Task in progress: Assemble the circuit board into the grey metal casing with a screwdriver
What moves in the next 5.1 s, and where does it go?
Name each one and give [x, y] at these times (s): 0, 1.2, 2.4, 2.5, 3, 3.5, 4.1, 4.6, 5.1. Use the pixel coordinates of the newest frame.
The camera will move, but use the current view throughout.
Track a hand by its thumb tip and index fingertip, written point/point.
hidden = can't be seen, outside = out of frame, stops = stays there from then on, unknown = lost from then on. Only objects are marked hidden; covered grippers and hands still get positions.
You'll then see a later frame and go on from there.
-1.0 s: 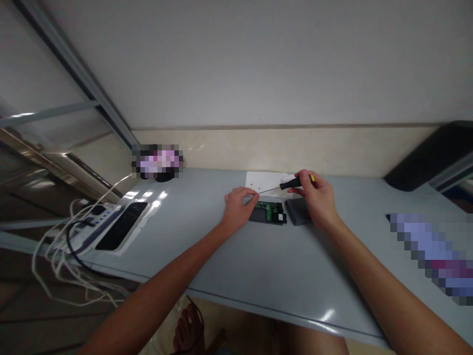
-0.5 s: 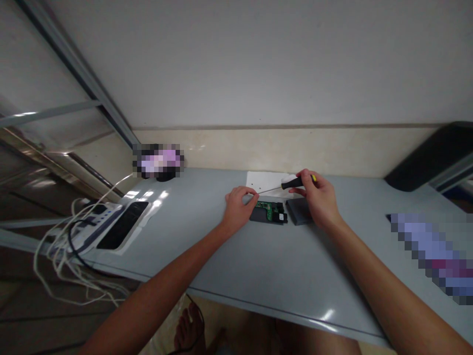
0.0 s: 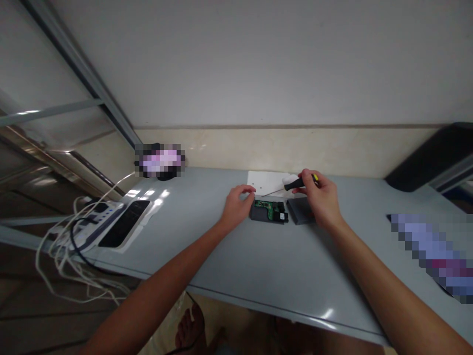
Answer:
black and yellow screwdriver: [293, 184] [272, 184] [273, 180] [275, 180] [274, 181] [270, 183] [271, 182] [274, 181] [277, 185]
left hand: [252, 195]/[256, 193] [256, 202]/[261, 202] stops
right hand: [303, 170]/[298, 177] [269, 173]/[269, 169] [282, 158]/[276, 164] [279, 163]/[281, 168] [274, 165]/[277, 169] [274, 162]/[273, 166] [276, 159]/[274, 166] [284, 155]/[274, 164] [281, 157]/[283, 171]

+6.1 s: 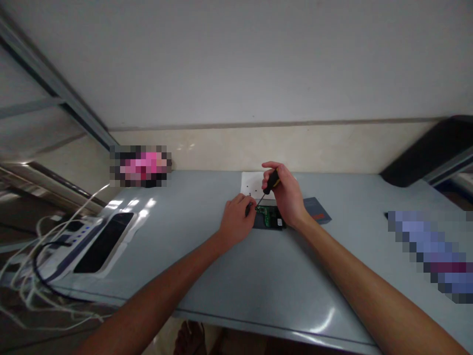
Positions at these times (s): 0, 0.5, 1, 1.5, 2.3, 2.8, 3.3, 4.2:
black and yellow screwdriver: [270, 184] [264, 193] [263, 202] [267, 194] [261, 188] [264, 187] [262, 183] [263, 188]
right hand: [281, 165]/[266, 170] [265, 192]/[259, 190] [259, 202]/[255, 196] [262, 180]/[259, 185] [250, 182]/[258, 183] [262, 171]/[264, 181] [262, 160]/[252, 172] [256, 166]/[262, 176]

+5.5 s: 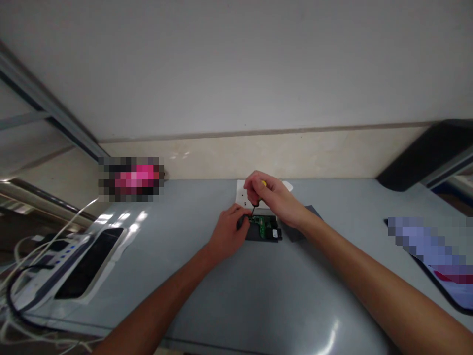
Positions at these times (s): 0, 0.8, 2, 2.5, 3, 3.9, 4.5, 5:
black and yellow screwdriver: [256, 201] [260, 192] hidden [288, 210] [285, 210] [254, 217] [258, 215] [263, 184]
grey metal casing cover: [300, 226] [300, 226] hidden [303, 225] [293, 231] [271, 236] [268, 235] [268, 228]
left hand: [246, 219]/[253, 217] [246, 219]/[252, 219] [252, 243]/[257, 209] [252, 239]/[252, 206] [254, 242]/[255, 211] [255, 252]/[248, 198] [258, 246]/[251, 201] [254, 232]/[257, 218]
right hand: [249, 177]/[246, 191] [263, 170]/[257, 175] unknown

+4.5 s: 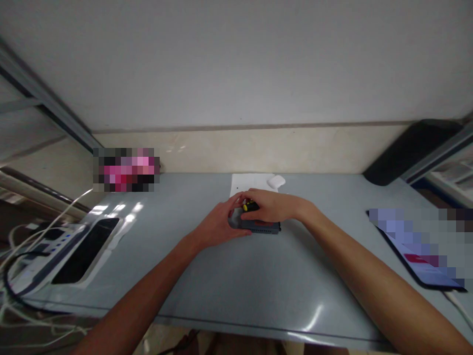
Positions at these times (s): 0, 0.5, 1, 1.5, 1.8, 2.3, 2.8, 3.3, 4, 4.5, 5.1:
black and yellow screwdriver: [252, 206] [257, 175] [277, 176] [275, 184] [271, 185] [272, 185] [266, 192] [266, 192] [266, 191] [273, 184] [275, 183]
grey casing base with green circuit board: [256, 226] [259, 222] [251, 219] [251, 220] [252, 221] [252, 217] stops
grey metal casing cover: [260, 223] [261, 217] [254, 212] [253, 211] [252, 211] [252, 207] [252, 207] stops
left hand: [252, 235]/[246, 193] [248, 221]/[251, 209] [242, 207]/[241, 215] [249, 219]/[242, 216] [248, 219]/[242, 216] [248, 221]/[242, 205] [247, 220]/[237, 208] [245, 216]/[237, 208] [242, 214]/[238, 212] stops
right hand: [244, 218]/[236, 208] [241, 182]/[244, 177] [286, 166]/[282, 164] [289, 173]/[283, 174] [283, 177]/[279, 176] [289, 172]/[282, 175] [281, 177]/[274, 179] [281, 176]/[274, 180] [280, 176]/[274, 180] [289, 173]/[283, 177] [289, 174]/[285, 177]

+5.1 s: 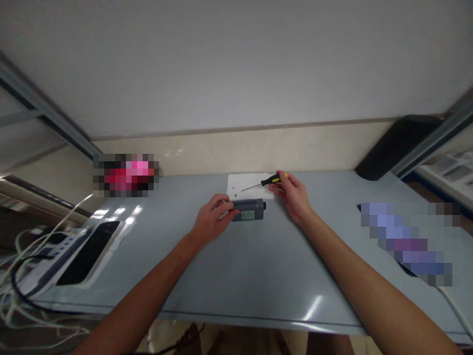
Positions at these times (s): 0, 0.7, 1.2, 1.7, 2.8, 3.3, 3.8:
black and yellow screwdriver: [267, 181] [259, 186] [263, 183] [282, 180] stops
grey metal casing cover: [248, 204] [248, 204] [249, 205] [254, 206] [258, 205] stops
left hand: [236, 212]/[234, 210] [233, 213]/[234, 211] [231, 208]/[233, 205] [261, 208]/[257, 200] [258, 209]/[260, 207] [258, 210]/[261, 206] [253, 211]/[262, 207]
right hand: [279, 172]/[276, 175] [271, 177]/[267, 177] [276, 173]/[273, 175] [293, 167]/[287, 167] stops

